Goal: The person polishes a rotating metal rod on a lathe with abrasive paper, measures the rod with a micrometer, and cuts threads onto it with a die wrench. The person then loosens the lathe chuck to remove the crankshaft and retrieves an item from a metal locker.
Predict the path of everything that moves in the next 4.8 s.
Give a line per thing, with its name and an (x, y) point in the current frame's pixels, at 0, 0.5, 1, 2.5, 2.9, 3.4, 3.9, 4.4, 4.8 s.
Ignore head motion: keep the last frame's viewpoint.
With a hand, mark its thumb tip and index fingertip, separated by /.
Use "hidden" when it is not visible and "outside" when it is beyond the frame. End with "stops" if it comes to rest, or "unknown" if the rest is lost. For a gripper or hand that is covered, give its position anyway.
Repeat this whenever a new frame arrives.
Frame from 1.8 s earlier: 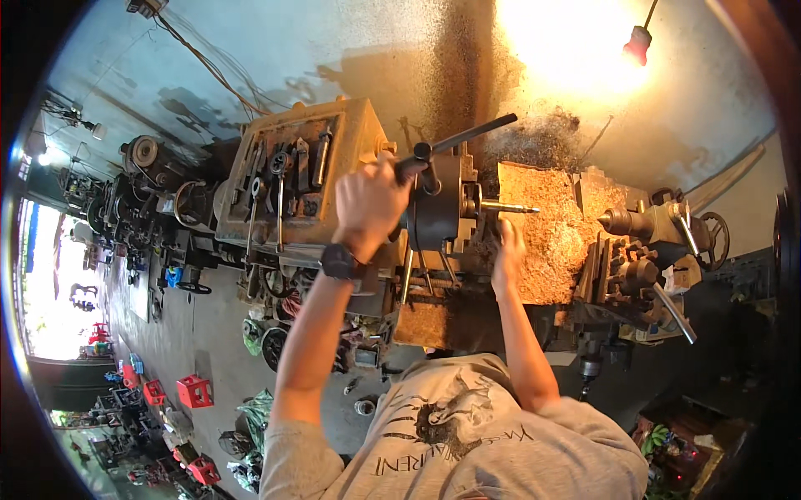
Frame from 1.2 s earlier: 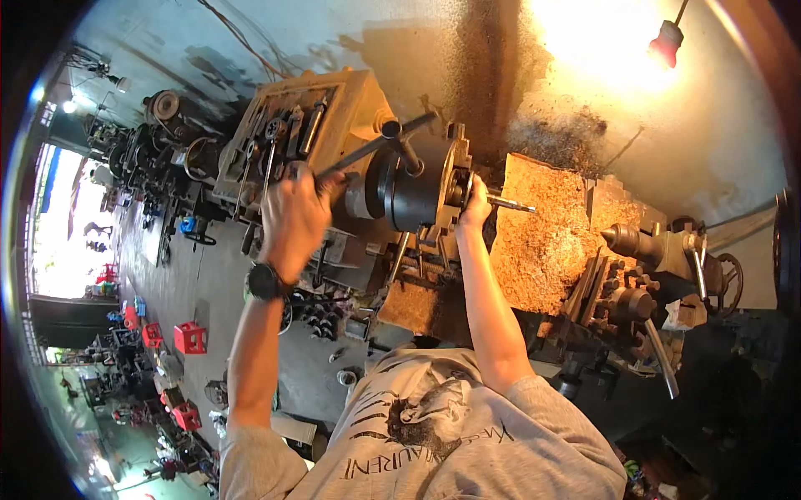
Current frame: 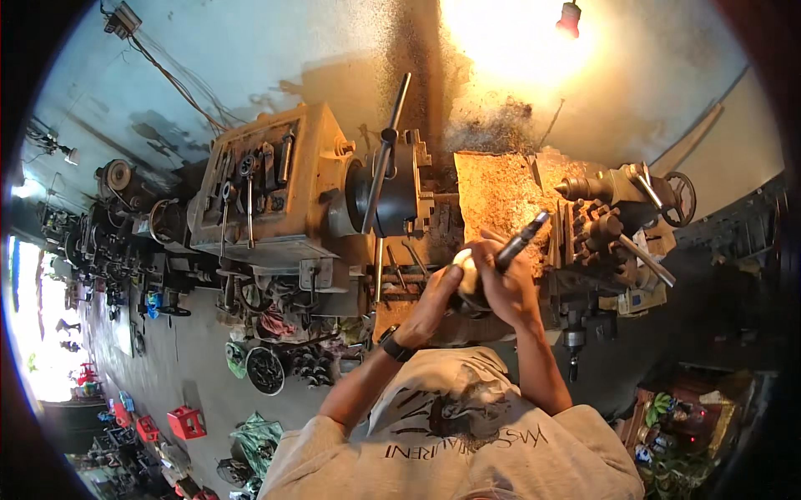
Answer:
steel crankshaft with connecting rod: (479, 278) (301, 335) (285, 348) (330, 361) (337, 365) (338, 356) (329, 369) (325, 377) (310, 377)
small yellowish piece: hidden hidden hidden hidden hidden (332, 336) (295, 309) (264, 284) (244, 266)
left hand: (459, 269)/(475, 265) (282, 320)/(329, 298) (270, 340)/(302, 309) (326, 345)/(369, 313) (357, 350)/(384, 317) (365, 333)/(392, 323) (345, 335)/(384, 332) (337, 355)/(372, 340) (313, 359)/(350, 336)
right hand: (474, 247)/(466, 256) (340, 345)/(331, 291) (325, 353)/(320, 330) (370, 301)/(349, 297) (351, 301)/(339, 304) (334, 325)/(324, 319) (339, 330)/(326, 325) (329, 340)/(322, 347) (247, 259)/(246, 252)

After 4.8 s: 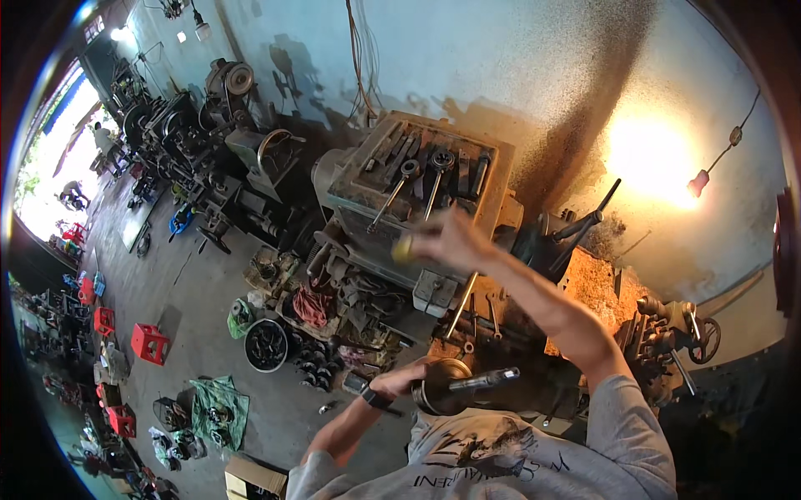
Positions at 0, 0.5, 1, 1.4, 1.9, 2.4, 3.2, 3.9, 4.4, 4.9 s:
steel crankshaft with connecting rod: (443, 387) (372, 381) (395, 376) (501, 387) (602, 414) (638, 420) (626, 391) (616, 389) (601, 389) (606, 386)
small yellowish piece: (402, 249) (451, 136) hidden hidden hidden hidden hidden hidden hidden hidden
left hand: (431, 370)/(457, 361) (344, 372)/(362, 361) (357, 359)/(379, 349) (455, 357)/(518, 353) (555, 399)/(588, 385) (619, 380)/(634, 371) (594, 364)/(603, 362) stops
right hand: (414, 245)/(409, 237) (455, 128)/(458, 127) (467, 127)/(465, 124) (542, 339)/(529, 333) (638, 422)/(646, 419) (675, 413)/(683, 406) (638, 436)/(636, 433) (616, 444)/(615, 435) (620, 363)/(615, 355) (571, 444)/(564, 439)

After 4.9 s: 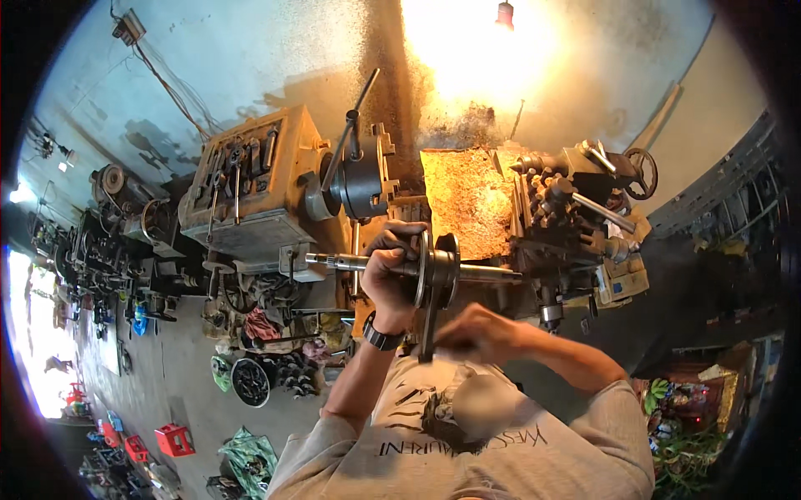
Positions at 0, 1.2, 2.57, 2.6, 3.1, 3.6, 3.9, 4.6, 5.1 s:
steel crankshaft with connecting rod: (437, 270) (412, 281) (428, 278) (425, 279) (419, 283) (424, 279) (404, 277) (404, 285) (468, 245)
left hand: (395, 255)/(403, 254) (372, 271)/(378, 269) (387, 266)/(393, 258) (386, 265)/(391, 255) (376, 272)/(383, 268) (383, 261)/(389, 260) (367, 261)/(374, 254) (366, 267)/(377, 268) (417, 251)/(393, 219)
right hand: (447, 350)/(428, 347) (454, 331)/(425, 321) (442, 329)/(418, 319) (440, 357)/(414, 351) (450, 302)/(431, 298) (532, 195)/(516, 181) (490, 270)/(480, 265) (443, 279)/(416, 259) (488, 233)/(472, 219)

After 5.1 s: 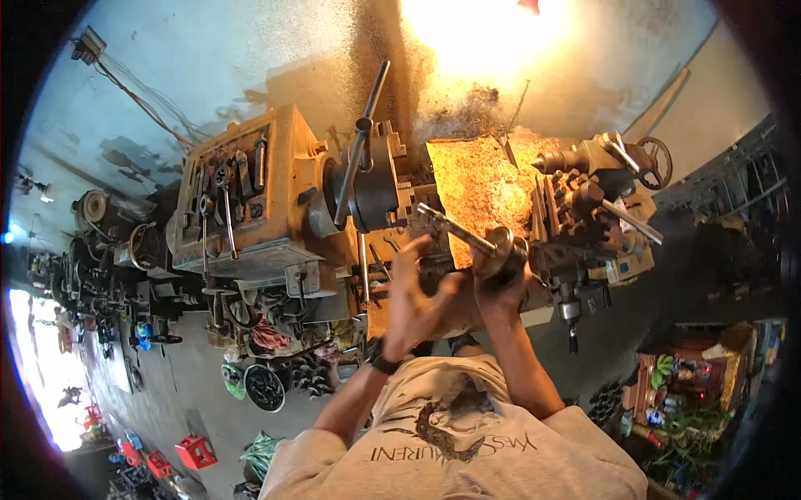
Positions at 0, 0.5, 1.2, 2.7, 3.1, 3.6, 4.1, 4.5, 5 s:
T-handle chuck key: (363, 130) (363, 130) (366, 132) (358, 133) (338, 141) (351, 134) (363, 128) (344, 140) (344, 140)
steel crankshaft with connecting rod: (499, 256) (463, 204) (442, 190) (405, 182) (407, 183) (411, 175) stops
left hand: (456, 279)/(427, 242) (347, 213)/(335, 198) (360, 218)/(357, 214) (279, 195)/(292, 177) (263, 140)/(284, 139) (260, 122)/(270, 119) (289, 97)/(289, 101) (202, 216)/(197, 220) (202, 227)/(199, 232)
right hand: (523, 247)/(507, 233) (478, 189)/(463, 187) (462, 171)/(437, 183) (413, 166)/(395, 177) (416, 166)/(399, 180) (396, 101)/(405, 97) (376, 134)/(388, 116) (347, 262)/(338, 252) (373, 302)/(364, 294)

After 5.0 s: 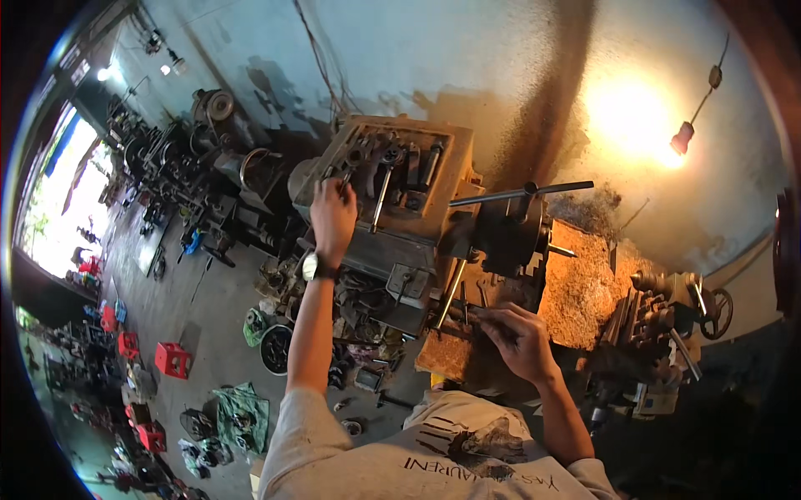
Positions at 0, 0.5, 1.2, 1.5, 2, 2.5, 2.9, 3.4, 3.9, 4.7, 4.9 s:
die wrench with round head: (343, 184) (530, 316) (568, 279) (566, 278) (575, 278) (573, 262) (571, 259) (569, 261) (586, 237) (576, 260) (575, 240)
left hand: (350, 184)/(344, 187) (531, 325)/(529, 318) (564, 301)/(561, 302) (563, 301)/(563, 302) (582, 286)/(584, 290) (574, 273)/(583, 282) (568, 285)/(575, 291) (574, 287)/(580, 293) (553, 229)/(558, 216) (533, 176)/(520, 178) (536, 175)/(525, 177)
right hand: (488, 327)/(484, 317) (551, 319)/(560, 303) (577, 262)/(578, 251) (574, 261)/(575, 251) (579, 266)/(583, 247) (576, 261)/(576, 248) (581, 244)/(574, 274) (574, 262)/(566, 273) (611, 225)/(599, 215) (606, 265)/(590, 254) (599, 227)/(582, 223)

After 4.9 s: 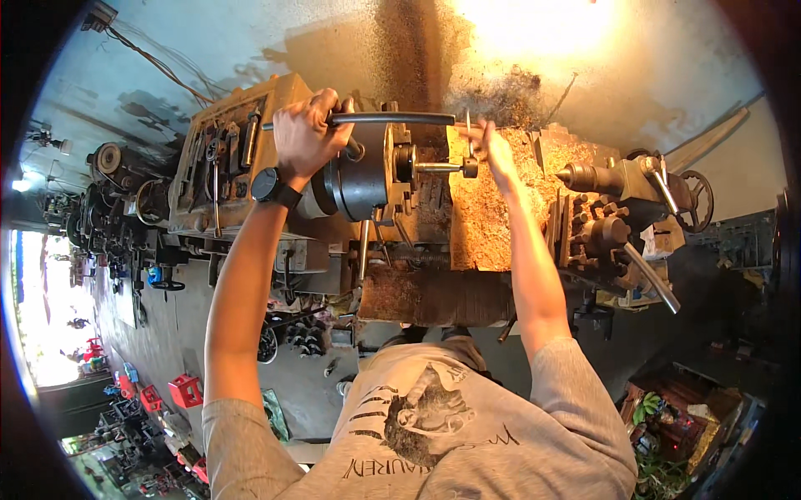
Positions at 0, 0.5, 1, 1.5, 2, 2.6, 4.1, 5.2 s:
T-handle chuck key: (343, 120) (340, 122) (341, 121) (333, 124) (336, 124) (332, 130) (331, 129) (314, 143)
die wrench with round head: (469, 147) (469, 149) (470, 144) (469, 141) (472, 147) (460, 169) (461, 151) (465, 155)
left hand: (350, 103)/(332, 112) (347, 104)/(329, 114) (351, 105)/(333, 115) (345, 106)/(328, 117) (348, 107)/(330, 119) (344, 109)/(324, 124) (341, 116)/(322, 125) (450, 174)/(473, 174)
right hand: (493, 126)/(476, 124) (491, 126)/(468, 129) (486, 109)/(471, 107) (495, 103)/(470, 96) (500, 118)/(475, 113) (507, 175)/(487, 147) (483, 95)/(460, 93) (507, 129)/(479, 116)

